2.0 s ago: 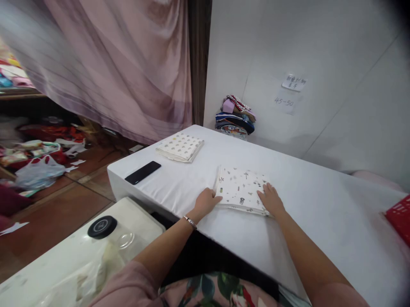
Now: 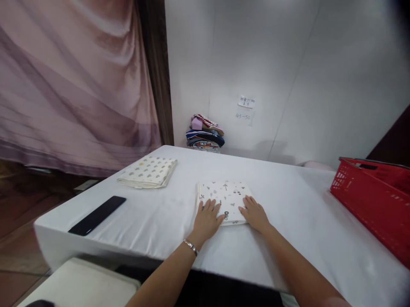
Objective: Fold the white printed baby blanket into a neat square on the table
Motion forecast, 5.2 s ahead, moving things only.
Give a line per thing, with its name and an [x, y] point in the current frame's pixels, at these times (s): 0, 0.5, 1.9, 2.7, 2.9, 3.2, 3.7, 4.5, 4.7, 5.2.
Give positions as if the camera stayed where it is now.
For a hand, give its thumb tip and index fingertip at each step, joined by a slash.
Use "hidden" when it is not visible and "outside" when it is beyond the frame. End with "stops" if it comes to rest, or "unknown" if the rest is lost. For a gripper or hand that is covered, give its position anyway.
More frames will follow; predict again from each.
left hand: [223, 215]/[222, 205] [215, 211]/[210, 202] [197, 189]/[199, 181] [197, 186]/[200, 183] [197, 186]/[200, 183] [196, 186]/[198, 183] [195, 190]/[200, 183] [200, 189]/[202, 188] [200, 189]/[202, 187] [203, 205]/[203, 198]
right hand: [241, 208]/[242, 200] [241, 209]/[243, 201] [217, 195]/[219, 188] stops

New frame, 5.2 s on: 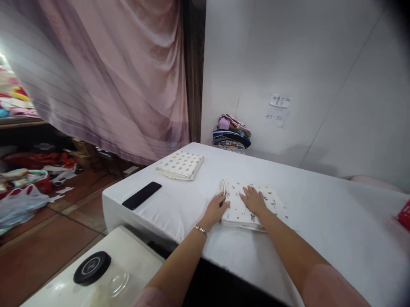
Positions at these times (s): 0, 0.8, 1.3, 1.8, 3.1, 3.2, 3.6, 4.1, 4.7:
left hand: [228, 203]/[228, 196] [245, 203]/[245, 193] [244, 206]/[239, 196] [244, 207]/[240, 196] [234, 213]/[236, 206] [235, 215]/[235, 207] [240, 229]/[242, 216] [232, 227]/[238, 216] [232, 227]/[237, 216]
right hand: [242, 195]/[243, 188] [242, 207]/[242, 198] [255, 199]/[255, 191] [263, 199]/[264, 192] [286, 221]/[283, 213] [287, 221]/[284, 213] [269, 232]/[266, 218] [280, 237]/[270, 220] [258, 235]/[254, 216]

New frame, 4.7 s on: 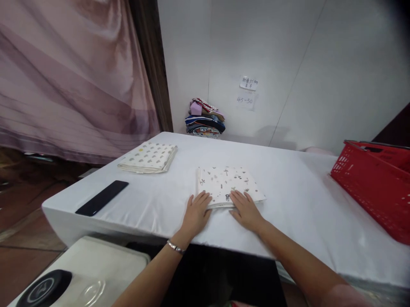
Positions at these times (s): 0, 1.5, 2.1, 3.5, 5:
white animal-print baby blanket: [227, 185] [227, 184] [228, 182] [231, 180] [225, 205]
left hand: [208, 209]/[213, 198] [202, 208]/[214, 197] [209, 205]/[216, 192] [196, 191]/[202, 176] [207, 181]/[207, 177]
right hand: [232, 210]/[229, 195] [256, 190]/[257, 193] [258, 177]/[259, 170] [258, 187]/[256, 180] [240, 181]/[238, 176]

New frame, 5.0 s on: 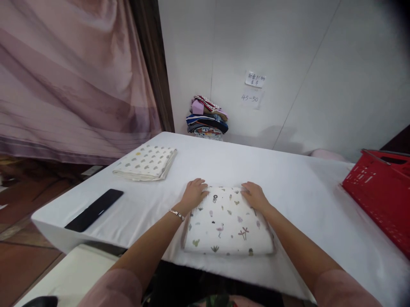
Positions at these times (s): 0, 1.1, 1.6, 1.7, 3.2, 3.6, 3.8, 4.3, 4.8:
left hand: [207, 192]/[208, 187] [208, 189]/[207, 189] [210, 188]/[212, 185] [217, 194]/[219, 188] [200, 189]/[196, 183] [199, 190]/[195, 189] stops

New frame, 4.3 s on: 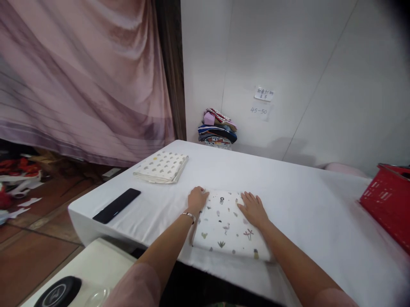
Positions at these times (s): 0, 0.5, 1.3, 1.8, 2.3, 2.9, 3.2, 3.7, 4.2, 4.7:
white animal-print baby blanket: [229, 223] [230, 224] [230, 224] [228, 224] [230, 222] [232, 223] [233, 224] [234, 198] stops
left hand: [207, 192]/[203, 191] [206, 193]/[205, 193] [225, 204]/[220, 192] [223, 204]/[220, 192] [224, 204]/[220, 192] [210, 200]/[202, 191] [212, 199]/[203, 191] [220, 184]/[213, 175] [225, 195]/[220, 186] [221, 200]/[219, 191]
right hand: [239, 204]/[242, 194] [239, 204]/[242, 195] [239, 204]/[242, 195] [220, 209]/[220, 197] [242, 207]/[244, 196] [253, 207]/[257, 198] [258, 211]/[262, 199] [252, 191]/[254, 180] [242, 200]/[241, 193] [242, 202]/[241, 194]

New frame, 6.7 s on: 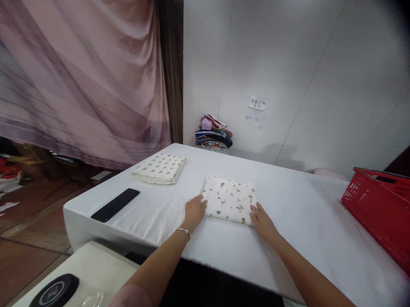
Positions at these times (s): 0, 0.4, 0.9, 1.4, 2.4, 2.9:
left hand: [205, 200]/[202, 196] [215, 201]/[214, 194] [216, 202]/[214, 196] [217, 200]/[215, 191] [219, 193]/[214, 185] [219, 193]/[214, 185]
right hand: [252, 212]/[252, 206] [223, 213]/[224, 202] [237, 214]/[238, 202] [237, 205]/[238, 198] [238, 197]/[240, 190] [239, 195]/[241, 189]

